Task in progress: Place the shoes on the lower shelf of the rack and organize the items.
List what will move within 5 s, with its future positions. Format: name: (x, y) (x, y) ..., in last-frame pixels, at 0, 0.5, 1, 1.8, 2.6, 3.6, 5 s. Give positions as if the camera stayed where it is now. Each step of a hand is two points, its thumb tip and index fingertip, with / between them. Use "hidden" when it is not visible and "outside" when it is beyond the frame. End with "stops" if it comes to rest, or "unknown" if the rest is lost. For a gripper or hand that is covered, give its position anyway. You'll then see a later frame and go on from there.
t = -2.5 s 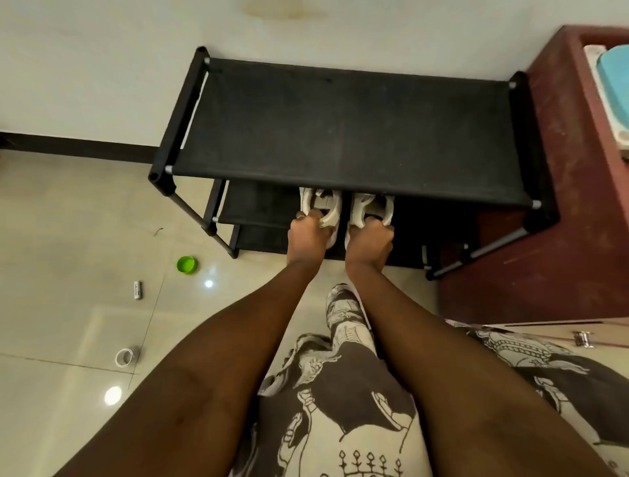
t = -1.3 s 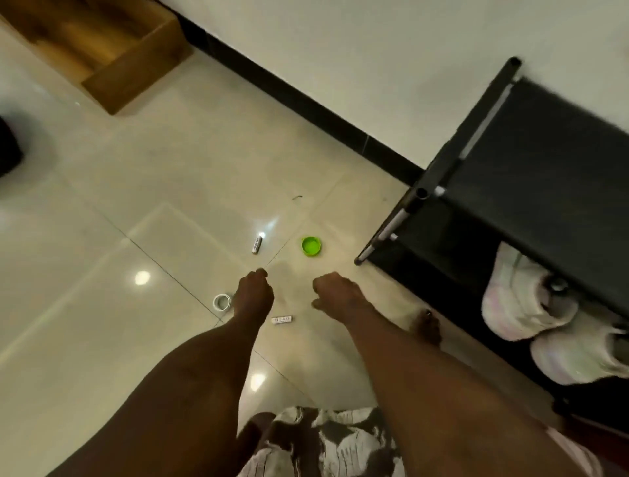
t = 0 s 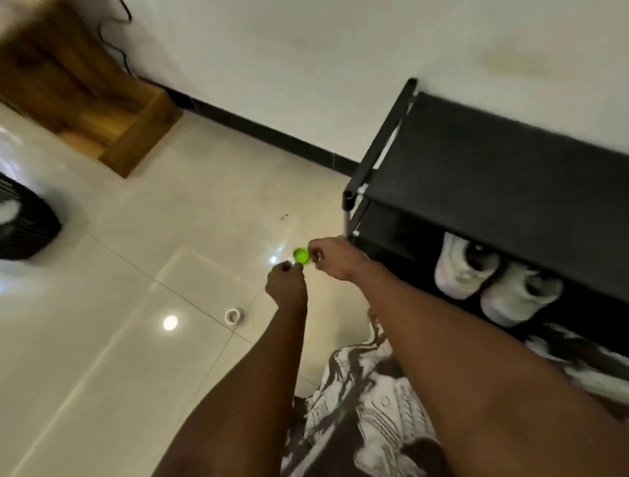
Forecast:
small white battery: (318, 256) outside hidden hidden hidden hidden hidden
white plastic cap: (233, 316) (233, 316) hidden hidden hidden (232, 315) outside
green plastic cap: (301, 256) (301, 256) (301, 256) hidden hidden (297, 253) outside
left hand: (297, 266)/(304, 275) outside outside outside (597, 147)/(589, 135) (247, 316)/(228, 315) outside
right hand: (321, 261)/(313, 262) outside outside outside outside (304, 271)/(284, 255) outside

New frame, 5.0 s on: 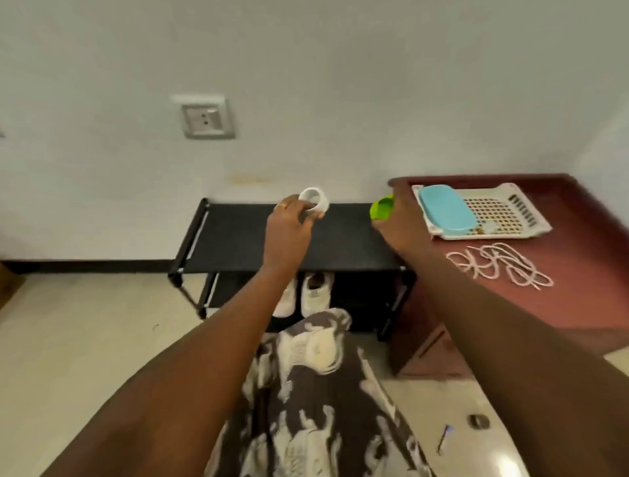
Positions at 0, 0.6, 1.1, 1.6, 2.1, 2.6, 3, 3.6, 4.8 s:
white plastic cap: (313, 200) (498, 200) (491, 204) (484, 208) stops
green plastic cap: (382, 208) (518, 216) (515, 220) (512, 225) stops
blue-capped marker: (444, 439) (444, 439) (444, 439) (444, 439) (465, 426) (487, 412) (551, 366) (518, 191) (492, 199)
pink and black highlighter: hidden hidden outside outside outside (530, 452) (572, 374) (541, 203) (503, 205)
left hand: (315, 214)/(311, 208) (497, 201)/(491, 194) (540, 211)/(536, 210) (526, 412)/(521, 409) (444, 430)/(437, 426) (482, 410)/(480, 411) (547, 369)/(549, 360) (516, 199)/(509, 195) outside
right hand: (375, 219)/(387, 188) (512, 219)/(526, 212) (558, 238)/(564, 229) outside outside (506, 458)/(508, 449) (553, 389)/(555, 374) (538, 216)/(542, 208) outside

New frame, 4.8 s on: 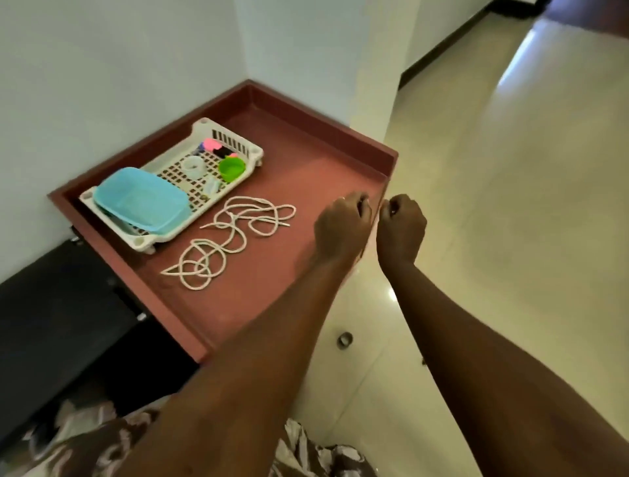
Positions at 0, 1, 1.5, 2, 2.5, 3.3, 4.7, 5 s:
dark grey round cap: (344, 340) (351, 338) (348, 335) (339, 291) (185, 134) hidden (158, 167) (158, 167)
thin dark pen: (424, 361) (414, 354) (377, 338) (363, 282) (227, 140) hidden hidden hidden
white shoelace: (200, 261) (200, 261) (200, 261) (200, 261) (200, 261) (200, 261) outside outside
left hand: (364, 198)/(362, 197) (352, 338)/(350, 337) (347, 335)/(344, 338) (367, 314)/(346, 309) (182, 138)/(189, 139) (159, 153)/(162, 153) outside outside
right hand: (391, 203)/(389, 208) (410, 368)/(412, 368) (374, 352)/(371, 349) (358, 307)/(355, 297) (242, 156)/(233, 152) (199, 166)/(200, 167) outside outside

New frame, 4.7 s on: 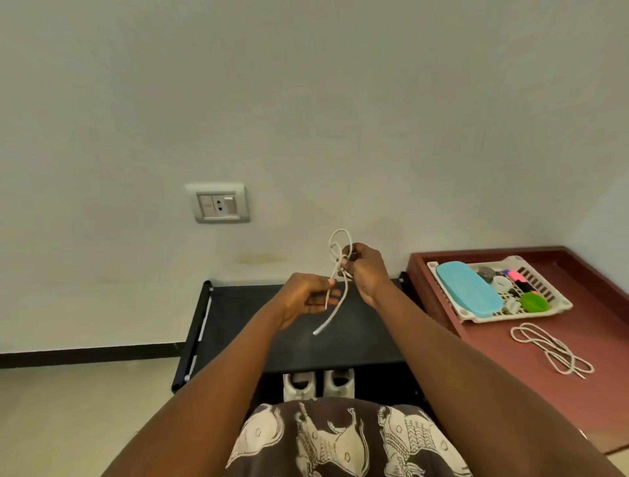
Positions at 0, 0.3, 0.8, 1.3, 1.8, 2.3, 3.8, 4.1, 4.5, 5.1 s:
white shoelace: (338, 267) (325, 264) (311, 255) (316, 280) (331, 262) (322, 244) (321, 226) (310, 227) (297, 232) (311, 237)
left hand: (332, 284)/(340, 285) (305, 266)/(313, 272) (299, 221)/(310, 221) (297, 222)/(299, 212) (309, 223)/(324, 219) (320, 239)/(340, 240) (313, 215)/(333, 217) (296, 194)/(320, 196) (286, 207)/(295, 197) (310, 218)/(325, 235)
right hand: (346, 267)/(342, 260) (331, 264)/(325, 260) (311, 231)/(301, 208) (313, 260)/(306, 257) (327, 248)/(315, 247) (330, 211)/(318, 209) (330, 199)/(320, 195) (321, 231)/(310, 236) (307, 247)/(300, 247) (320, 206)/(312, 200)

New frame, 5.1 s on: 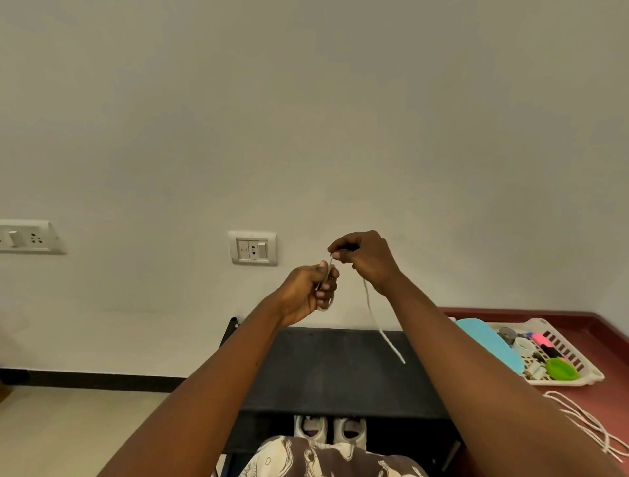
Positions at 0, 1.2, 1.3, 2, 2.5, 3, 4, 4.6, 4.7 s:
white shoelace: (326, 280) (319, 288) (321, 287) (315, 282) (308, 279) (338, 285) (502, 341) (498, 358) (492, 357)
left hand: (326, 264)/(338, 279) (317, 279)/(337, 283) (320, 275)/(338, 285) (300, 250)/(310, 258) (294, 258)/(309, 261) (314, 269)/(323, 269) (491, 337)/(497, 348) (480, 339)/(478, 342) (496, 334)/(498, 334)
right hand: (336, 255)/(329, 250) (327, 262)/(320, 259) (329, 258)/(322, 254) (325, 290)/(318, 287) (316, 281)/(310, 273) (345, 288)/(351, 286) (501, 347)/(514, 346) (522, 348)/(528, 343) (546, 351)/(553, 347)

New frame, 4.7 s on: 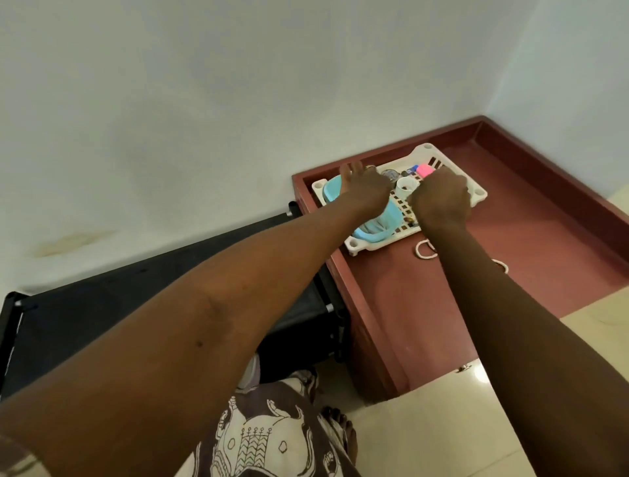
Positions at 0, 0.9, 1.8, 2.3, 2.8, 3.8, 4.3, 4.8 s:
white shoelace: (462, 257) (431, 256) (78, 247) (85, 306) outside outside outside outside
left hand: (369, 187)/(375, 184) (406, 232)/(407, 223) (45, 247)/(60, 260) (63, 253)/(64, 238) outside outside outside outside
right hand: (427, 189)/(435, 181) (418, 236)/(417, 233) (141, 226)/(143, 224) (103, 206)/(93, 218) outside outside outside outside

